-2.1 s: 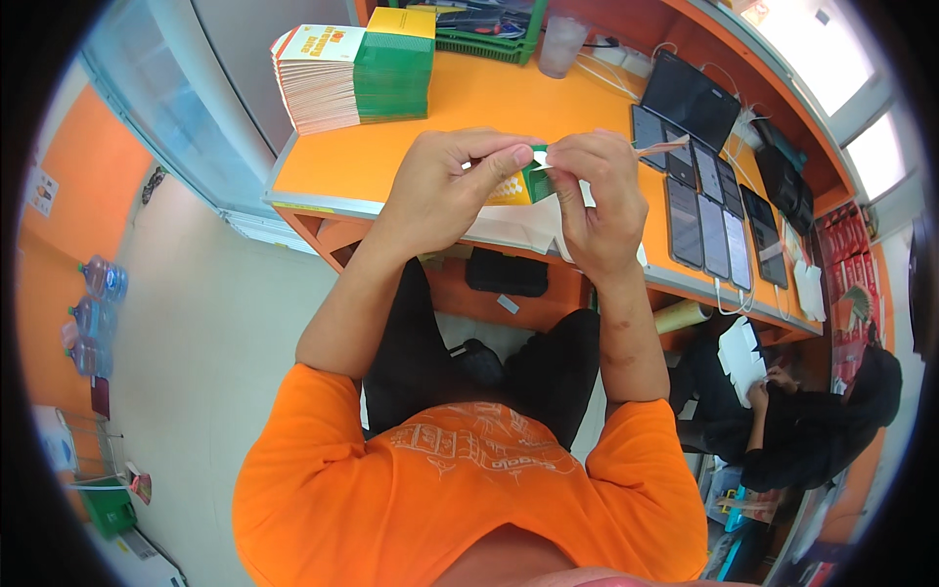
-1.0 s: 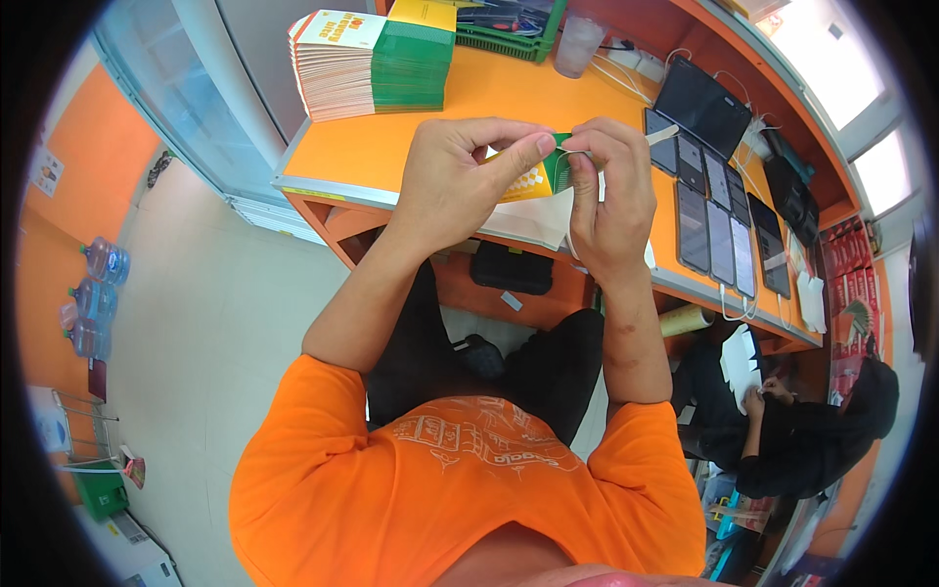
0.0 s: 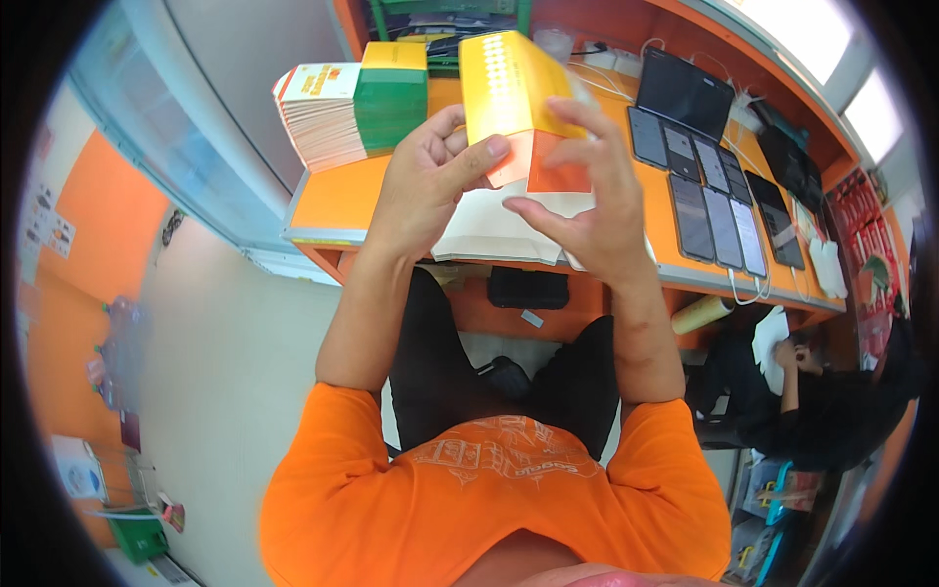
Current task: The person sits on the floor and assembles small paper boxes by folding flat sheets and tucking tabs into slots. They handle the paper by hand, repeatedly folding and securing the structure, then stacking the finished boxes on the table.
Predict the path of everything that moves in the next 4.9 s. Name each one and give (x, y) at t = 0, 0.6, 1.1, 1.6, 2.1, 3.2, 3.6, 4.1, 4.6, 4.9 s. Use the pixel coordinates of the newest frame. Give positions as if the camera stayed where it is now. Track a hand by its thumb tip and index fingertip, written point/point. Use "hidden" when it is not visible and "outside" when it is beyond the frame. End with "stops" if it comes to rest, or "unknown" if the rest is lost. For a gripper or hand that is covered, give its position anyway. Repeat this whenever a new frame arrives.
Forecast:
printed paper food box: (525, 117) (468, 106) (455, 113) (449, 101) (513, 88) (512, 138) (502, 156) (488, 158) (494, 153) (502, 147)
left hand: (502, 139)/(499, 113) (460, 139)/(457, 133) (433, 138)/(424, 167) (446, 132)/(445, 122) (474, 136)/(478, 113) (504, 170)/(500, 156) (510, 178)/(506, 156) (506, 179)/(500, 159) (526, 165)/(527, 143) (501, 139)/(515, 134)
right hand: (535, 175)/(563, 151) (517, 162)/(523, 148) (518, 171)/(514, 162) (512, 186)/(498, 152) (489, 175)/(521, 161) (534, 172)/(537, 163) (531, 179)/(536, 169) (522, 179)/(525, 166) (555, 211)/(529, 163) (615, 180)/(639, 112)

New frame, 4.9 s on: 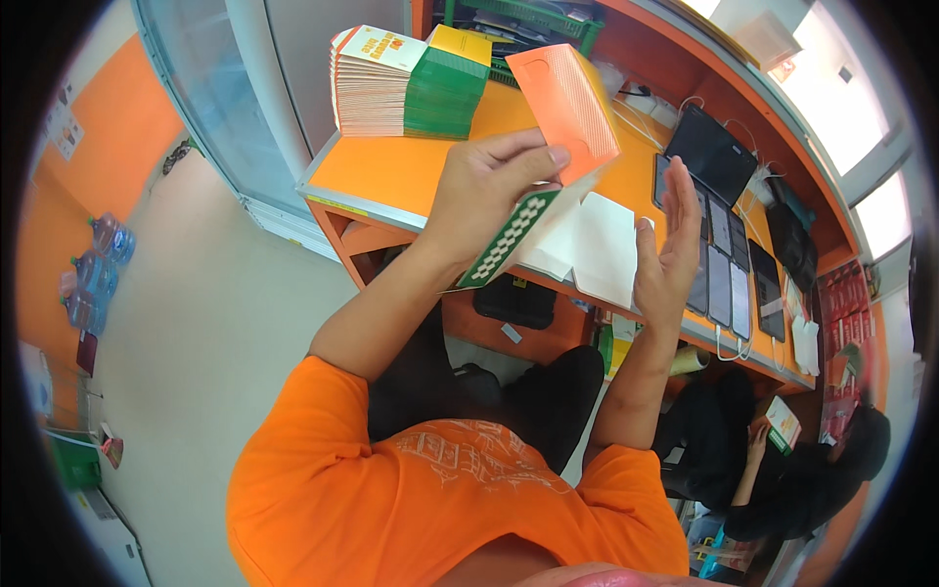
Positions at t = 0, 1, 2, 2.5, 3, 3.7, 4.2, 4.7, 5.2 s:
printed paper food box: (558, 161) (512, 166) (464, 203) (475, 225) (451, 179) (463, 163) (564, 189) (555, 191) (545, 193)
left hand: (561, 154)/(571, 153) (547, 157)/(540, 147) (506, 191)/(501, 169) (527, 204)/(525, 182) (510, 197)/(511, 178) (550, 216)/(547, 188) (552, 256)/(554, 252) (559, 167)/(562, 163) (578, 215)/(575, 202)
right hand: (644, 219)/(680, 164) (588, 197)/(596, 172) (560, 209)/(565, 186) (560, 214)/(572, 196) (558, 231)/(558, 195) (609, 254)/(572, 196) (575, 217)/(598, 198) (584, 216)/(596, 196) (592, 213)/(598, 200)

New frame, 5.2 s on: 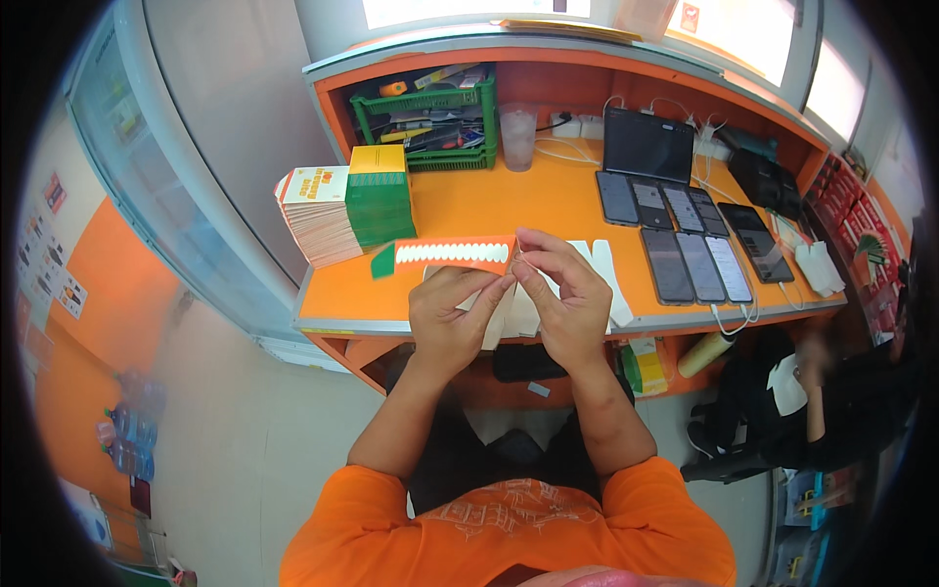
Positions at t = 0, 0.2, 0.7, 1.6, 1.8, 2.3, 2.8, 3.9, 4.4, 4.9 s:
printed paper food box: (469, 271) (477, 272) (462, 290) (527, 289) (542, 287) (500, 266) (505, 259) (503, 278) (489, 283) (516, 371)
left hand: (505, 278)/(498, 268) (504, 281)/(504, 266) (499, 296)/(495, 278) (531, 361)/(537, 330) (524, 391)/(537, 361) (462, 283)/(450, 286) (467, 292)/(459, 289) (475, 317)/(472, 307) (462, 293)/(450, 269) (474, 296)/(482, 314)
right hand: (516, 271)/(519, 256) (520, 276)/(519, 260) (522, 294)/(512, 276) (549, 235)/(552, 218) (531, 230)/(522, 218) (509, 304)/(507, 292) (494, 300)/(496, 294) (486, 322)/(486, 314) (500, 309)/(491, 279) (535, 287)/(537, 307)

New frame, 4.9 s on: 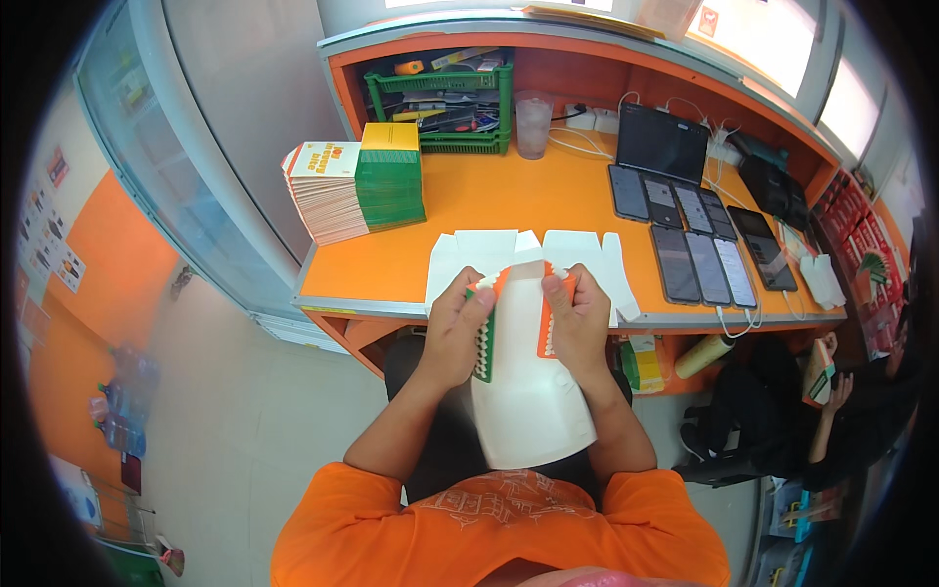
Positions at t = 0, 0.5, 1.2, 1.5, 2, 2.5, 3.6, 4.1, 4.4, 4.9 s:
printed paper food box: (524, 360) (524, 364) (470, 362) (441, 208) (376, 129) (363, 155) (378, 175) hidden hidden hidden
left hand: (486, 280)/(492, 299) (500, 285)/(510, 319) (401, 250)/(470, 296) (353, 130)/(387, 140) (317, 97)/(316, 113) (306, 144)/(298, 144) (353, 158)/(355, 145) (354, 156)/(356, 149) (354, 152)/(363, 148) (352, 187)/(358, 178)
right hand: (548, 275)/(547, 295) (569, 278)/(558, 311) (514, 415)/(489, 316) (480, 269)/(484, 158) (387, 142)/(389, 96) (371, 170)/(368, 122) (350, 148)/(368, 134) (352, 137)/(361, 132) (442, 172)/(443, 169) (500, 306)/(497, 289)

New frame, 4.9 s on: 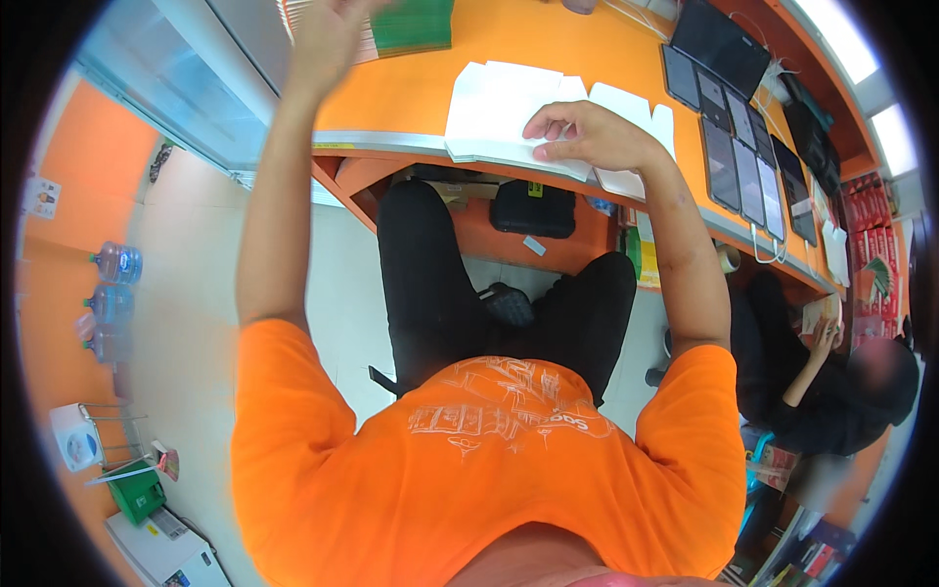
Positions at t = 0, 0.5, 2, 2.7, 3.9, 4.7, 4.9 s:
printed paper food box: (558, 125) (544, 129) (543, 129) (547, 118) (568, 68) (522, 86) (523, 92)
left hand: outside (507, 149)/(488, 142) (495, 156)/(470, 106) (526, 84)/(521, 74) (550, 88)/(543, 53) (590, 119)/(583, 88) (592, 122)/(583, 91)
right hand: (535, 153)/(530, 134) (539, 138)/(535, 138) (537, 115)/(531, 106) (577, 93)/(580, 81) (597, 150)/(653, 130) (601, 108)/(611, 94) (612, 106)/(623, 90)

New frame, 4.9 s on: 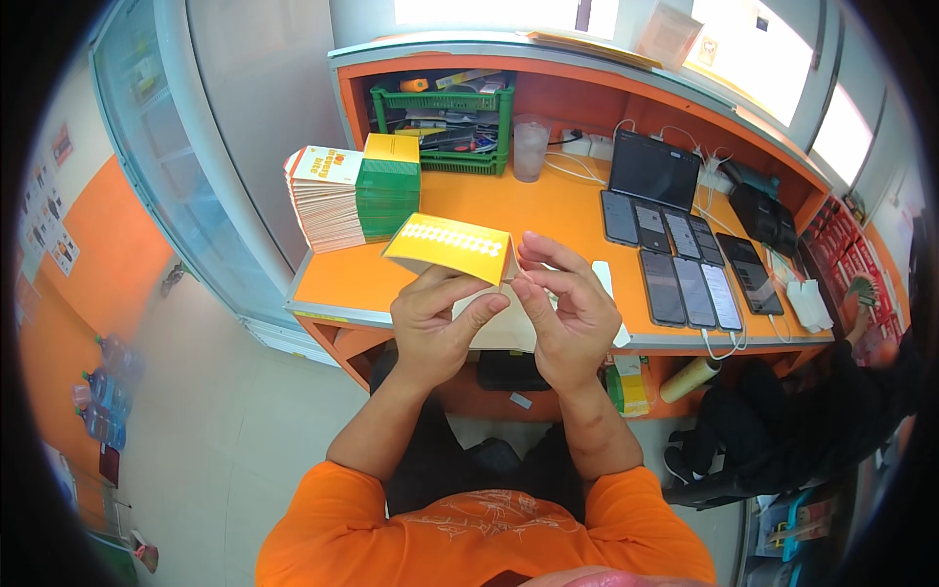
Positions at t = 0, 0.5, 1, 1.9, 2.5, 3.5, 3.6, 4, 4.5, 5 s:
printed paper food box: (477, 271) (466, 269) (500, 210) (503, 254) (485, 265) (475, 291) (477, 291) (476, 288) (470, 285) (483, 286)
left hand: (502, 300)/(494, 278) (499, 294)/(487, 261) (504, 265)/(499, 244) (505, 290)/(508, 273) (504, 289)/(508, 283) (504, 291)/(505, 272) (508, 293)/(507, 271) (504, 294)/(503, 271) (499, 286)/(498, 266) (506, 280)/(505, 256)
right hand: (511, 286)/(518, 272) (509, 295)/(506, 271) (494, 284)/(522, 270) (538, 276)/(539, 271) (521, 288)/(525, 277) (516, 285)/(516, 275) (516, 283)/(517, 273) (521, 282)/(524, 274) (515, 283)/(511, 277) (527, 264)/(520, 258)

